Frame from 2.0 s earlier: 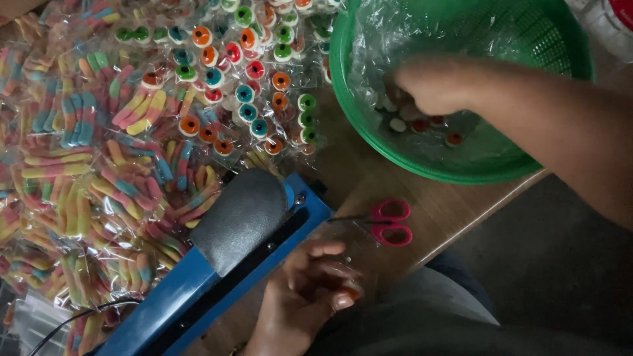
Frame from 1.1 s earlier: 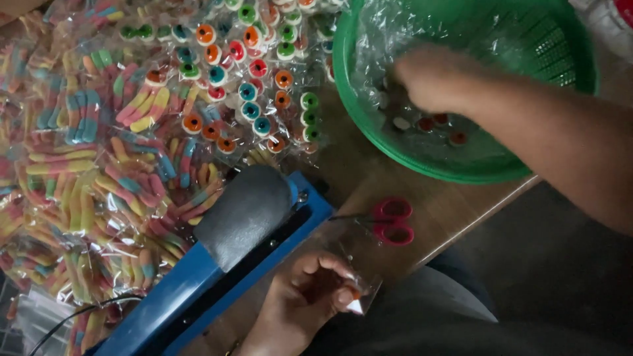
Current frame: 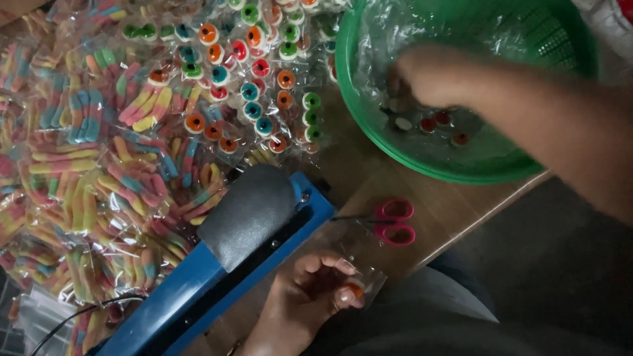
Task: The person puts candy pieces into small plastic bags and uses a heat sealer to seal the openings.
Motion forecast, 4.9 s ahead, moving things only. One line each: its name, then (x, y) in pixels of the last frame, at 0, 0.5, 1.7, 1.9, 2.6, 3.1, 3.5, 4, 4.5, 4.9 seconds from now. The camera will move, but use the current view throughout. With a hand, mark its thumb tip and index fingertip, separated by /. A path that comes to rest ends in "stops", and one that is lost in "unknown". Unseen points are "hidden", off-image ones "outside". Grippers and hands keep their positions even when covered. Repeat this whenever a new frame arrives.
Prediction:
small clear plastic bag: (360, 284) (359, 282) (358, 284) (358, 285) (350, 282) (335, 276) (336, 259) (333, 258) (329, 266) (325, 274)
orange eyeball candy: hidden hidden hidden hidden (434, 71) (415, 143) (351, 231) (341, 251) hidden hidden
left hand: (353, 291)/(350, 275) (355, 290)/(355, 275) (361, 295)/(362, 271) (360, 292)/(360, 279) (357, 284)/(361, 272) (349, 281)/(316, 229) (350, 281)/(306, 214) (350, 279)/(301, 214) (355, 280)/(356, 269) (348, 280)/(357, 272)
right hand: (427, 82)/(403, 85) (433, 88)/(415, 97) (434, 98)/(405, 103) (433, 101)/(399, 107) (454, 75)/(430, 75) (412, 155)/(402, 134) (361, 240)/(341, 228) (350, 261)/(339, 248) (346, 270)/(339, 276) (341, 294)/(331, 282)

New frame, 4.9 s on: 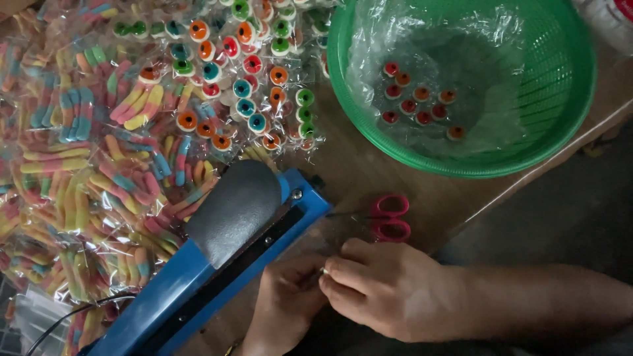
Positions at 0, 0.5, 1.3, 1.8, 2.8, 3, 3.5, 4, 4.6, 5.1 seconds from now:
small clear plastic bag: (319, 274) (325, 270) (331, 264) (338, 260) (332, 261) (331, 271) (338, 251) (325, 254) (330, 251) (325, 268)
orange eyeball candy: hidden hidden hidden hidden hidden (324, 256) (337, 228) (332, 232) (339, 222) (339, 244)
left hand: (343, 279)/(352, 272) (354, 277)/(358, 282) (345, 268)/(341, 279) (350, 275)/(346, 268) (337, 270)/(343, 260) (343, 269)/(342, 276) (341, 269)/(349, 271) (341, 268)/(345, 260) (345, 278)/(333, 257) (339, 279)/(334, 268)
right hand: (335, 295)/(325, 282) (344, 267)/(340, 279) (330, 248)/(327, 254) (334, 248)/(333, 249) (323, 250)/(323, 255) (324, 249)/(327, 254) (342, 222)/(343, 224) (328, 251)/(326, 231) (327, 245)/(330, 224) (322, 261)/(327, 244)

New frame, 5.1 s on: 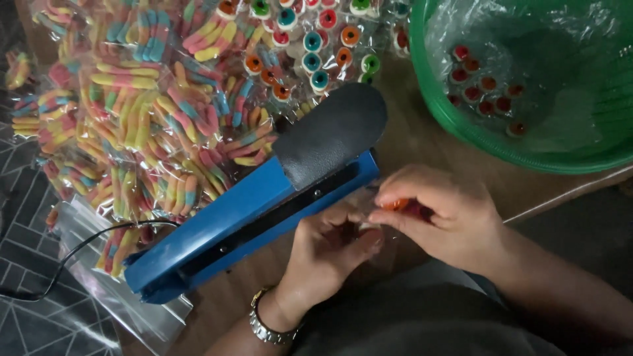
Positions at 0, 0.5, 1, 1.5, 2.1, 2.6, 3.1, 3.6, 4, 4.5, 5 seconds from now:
small clear plastic bag: (374, 225) (375, 233) (389, 235) (380, 235) (393, 260) (398, 258) (388, 253) (381, 257) (372, 255) (377, 247) (371, 268)
orange eyeball candy: (394, 204) (399, 205) (405, 207) (387, 213) (394, 225) (393, 214) (389, 228) (384, 243) (373, 248) (373, 262) (373, 275)
left hand: (385, 239)/(383, 227) (392, 252)/(386, 243) (392, 241)/(395, 219) (384, 238)/(394, 233) (399, 254)/(387, 240) (403, 272)/(385, 231) (393, 282)/(390, 245) (391, 279)/(390, 246) (390, 258)/(390, 245) (375, 251)/(387, 253) (368, 255)/(360, 225)
right hand: (372, 218)/(382, 201) (386, 243)/(380, 237) (378, 225)/(390, 207) (363, 231)/(371, 214) (374, 236)/(378, 228) (375, 237)/(382, 219) (392, 239)/(374, 220) (391, 255)/(382, 236) (385, 255)/(380, 249) (465, 166)/(470, 172) (538, 80)/(523, 82)

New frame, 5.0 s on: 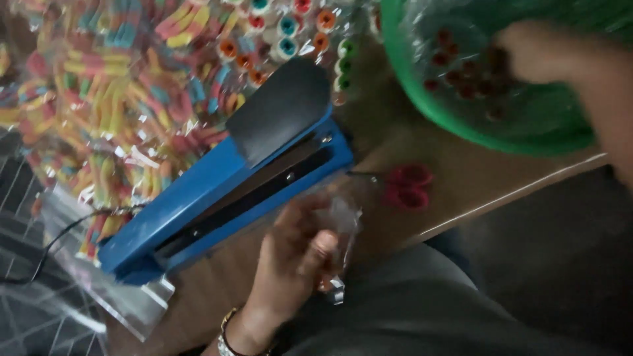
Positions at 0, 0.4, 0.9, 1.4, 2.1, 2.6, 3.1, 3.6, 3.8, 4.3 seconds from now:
small clear plastic bag: (336, 247) (340, 253) (335, 253) (342, 249) (335, 244) (334, 244) (337, 233) (333, 240) (331, 240) (314, 244)
orange eyeball candy: (338, 254) (339, 264) (334, 258) (336, 262) (333, 250) (333, 239) (333, 228) (333, 242) (332, 244) (318, 255)
orange eyeball candy: (497, 71) (476, 98) (349, 223) (340, 223) (332, 227) (333, 218) (333, 210) (332, 224) (332, 225) (318, 236)
left hand: (331, 233)/(329, 207) (348, 278)/(341, 235) (344, 271)/(331, 216) (349, 280)/(340, 217) (349, 265)/(337, 211) (353, 258)/(336, 215) (348, 259)/(350, 237) (333, 237)/(345, 237) (330, 238)/(342, 231) (333, 266)/(326, 235)
right hand: (519, 64)/(505, 66) (459, 97)/(453, 69) (356, 229)/(322, 226) (344, 217)/(323, 216) (338, 234)/(321, 212) (335, 245)/(327, 231) (331, 216)/(324, 208) (324, 226)/(326, 222) (321, 227)/(324, 223) (303, 229)/(308, 235)

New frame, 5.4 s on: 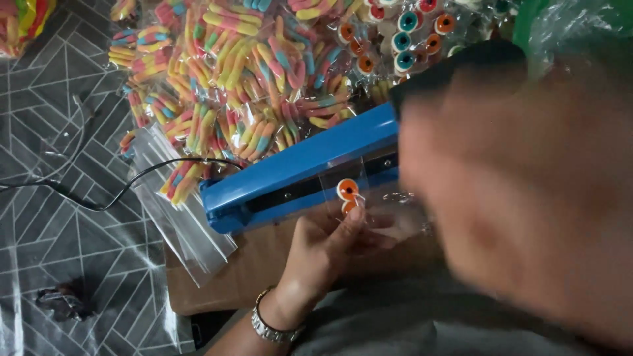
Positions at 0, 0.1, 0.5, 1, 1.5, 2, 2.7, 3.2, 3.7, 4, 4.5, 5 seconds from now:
small clear plastic bag: (348, 196) (350, 191) (358, 192) (359, 192) (359, 192) (360, 191) (360, 191) (359, 194) (363, 193) (354, 200) (361, 198) (347, 198)
blue heat sealer: (331, 163) (325, 169) (324, 182) (324, 183) (321, 184) (322, 184) (326, 179) (331, 174) (328, 166) (328, 166) (328, 166) (330, 172)
orange eyeball candy: (350, 208) (354, 201) (360, 200) (363, 200) (362, 199) (363, 199) (363, 199) (362, 200) (366, 201) (359, 204) (361, 206) (349, 206)
orange eyeball candy: (347, 189) (349, 183) (356, 182) (357, 182) (356, 181) (357, 181) (357, 181) (356, 181) (360, 182) (350, 187) (359, 185) (344, 185)
left hand: (363, 210)/(376, 214) (364, 201)/(379, 209) (368, 197)/(388, 196) (371, 200)/(388, 207) (371, 204)/(384, 206) (372, 206)/(388, 212) (371, 206)/(387, 221) (372, 213)/(387, 215) (377, 214)/(387, 222) (374, 213)/(386, 217) (368, 218)/(379, 220) (357, 218)/(370, 212)
right hand: (459, 205)/(460, 161) (461, 127)/(473, 87) (374, 68)/(383, 31) (376, 74)/(383, 53) (386, 89)/(381, 90) (377, 92)/(379, 102) (377, 85)/(377, 101) (392, 87)/(423, 99) (387, 236)/(376, 158) (360, 252)/(344, 163) (399, 251)/(394, 209) (349, 90)/(373, 57)

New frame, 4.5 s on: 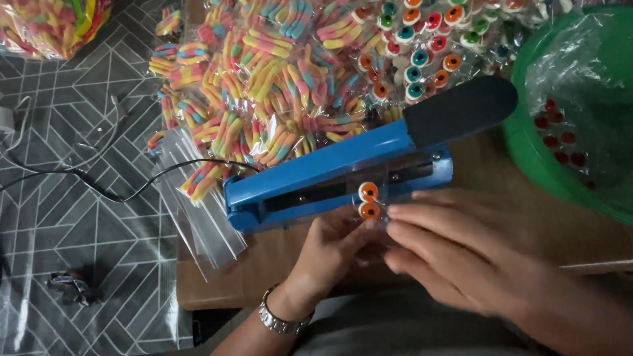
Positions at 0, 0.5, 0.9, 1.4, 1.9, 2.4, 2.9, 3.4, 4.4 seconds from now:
small clear plastic bag: (369, 204) (356, 203) (357, 203) (358, 206) (357, 204) (356, 202) (355, 202) (347, 213) (360, 205)
blue heat sealer: (343, 170) (341, 180) (341, 185) (343, 188) (340, 187) (340, 176) (342, 169) stops
orange eyeball candy: (369, 211) (358, 210) (358, 209) (358, 209) (357, 207) (356, 206) (356, 208) hidden hidden
orange eyeball candy: (368, 192) (354, 191) stops
left hand: (375, 222)/(384, 226) (365, 221)/(376, 218) (366, 222)/(377, 217) (373, 223)/(388, 226) (375, 225)/(382, 225) (368, 222)/(380, 223) (365, 220)/(373, 222) (364, 219)/(368, 231) (369, 199)/(381, 209)
right hand: (402, 246)/(400, 208) (366, 107)/(388, 82) (367, 123)/(384, 103) (373, 126)/(388, 134) (373, 122)/(387, 130) (396, 140)/(414, 125) (366, 250)/(355, 171) (340, 254)/(326, 185) (377, 167)/(385, 174)

